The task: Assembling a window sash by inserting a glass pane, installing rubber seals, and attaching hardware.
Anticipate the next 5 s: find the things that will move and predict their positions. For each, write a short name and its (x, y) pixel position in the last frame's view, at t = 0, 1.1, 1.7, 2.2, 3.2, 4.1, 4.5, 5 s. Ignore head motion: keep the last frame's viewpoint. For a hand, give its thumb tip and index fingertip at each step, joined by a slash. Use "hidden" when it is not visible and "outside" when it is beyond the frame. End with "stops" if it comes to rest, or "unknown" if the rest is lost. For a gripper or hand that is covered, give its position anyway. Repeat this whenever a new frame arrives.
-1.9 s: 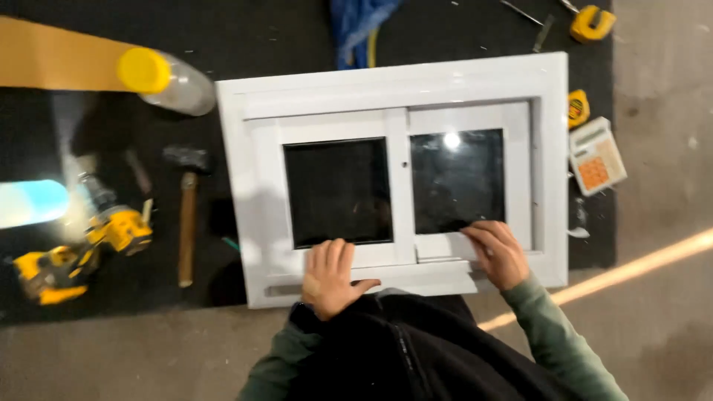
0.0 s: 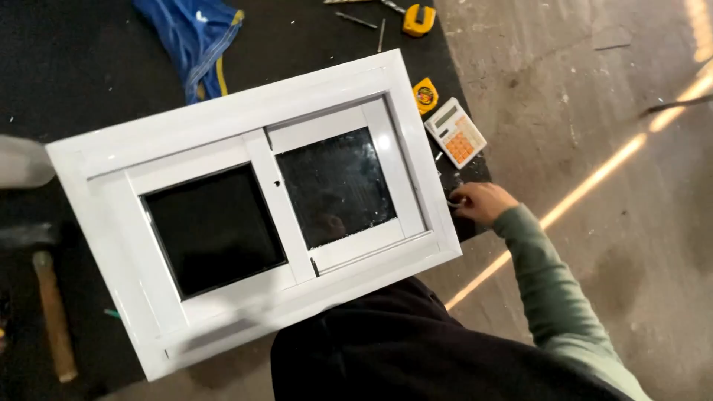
white window handle with black latch body: (457, 202) (321, 266) (315, 242) (306, 238) (296, 221) (290, 194) (280, 196) (281, 196)
left hand: (120, 380)/(106, 366) (299, 232)/(286, 202) (297, 199)/(291, 178) (297, 195)/(288, 178) (305, 183)/(299, 166) (279, 178)/(270, 171) (260, 178)/(260, 176) (253, 175)/(265, 187)
right hand: (459, 210)/(455, 199) (327, 299)/(329, 283) (318, 268)/(320, 256) (315, 258)/(316, 247) (313, 247)/(314, 231) (355, 243)/(350, 222) (376, 244)/(373, 225) (384, 244)/(382, 228)

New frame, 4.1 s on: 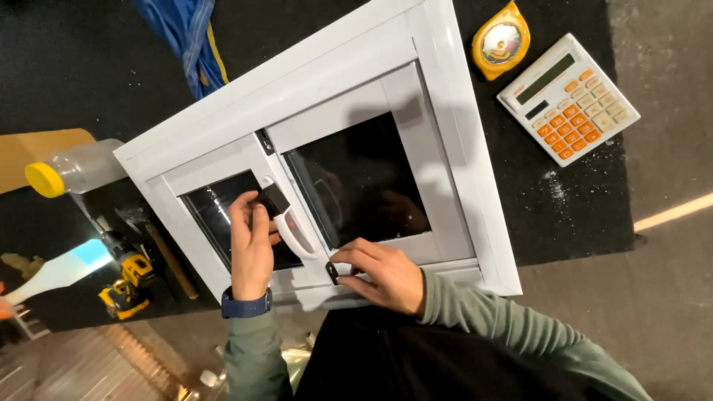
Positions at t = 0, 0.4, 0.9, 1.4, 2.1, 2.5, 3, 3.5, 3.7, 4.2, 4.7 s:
white window handle with black latch body: (282, 217) (268, 223) (266, 226) (275, 218) (277, 209) (278, 206) (280, 196) (296, 180) (296, 177) (297, 181) (291, 186)
left hand: (261, 207)/(259, 191) (250, 204)/(258, 193) (243, 201)/(264, 205) (242, 205)/(275, 206) (251, 196)/(264, 209) (244, 203)/(273, 199) (256, 185)/(272, 197) (270, 169)/(288, 188) (275, 167)/(285, 195) (273, 170)/(286, 190) (272, 178)/(284, 190)
right hand: (343, 284)/(334, 260) (366, 288)/(359, 268) (378, 288)/(373, 270) (389, 279)/(380, 262) (392, 272)/(384, 254) (392, 268)/(384, 253) (392, 269)/(383, 251) (407, 264)/(396, 245) (409, 262)/(394, 241) (411, 260)/(398, 241) (402, 270)/(391, 250)

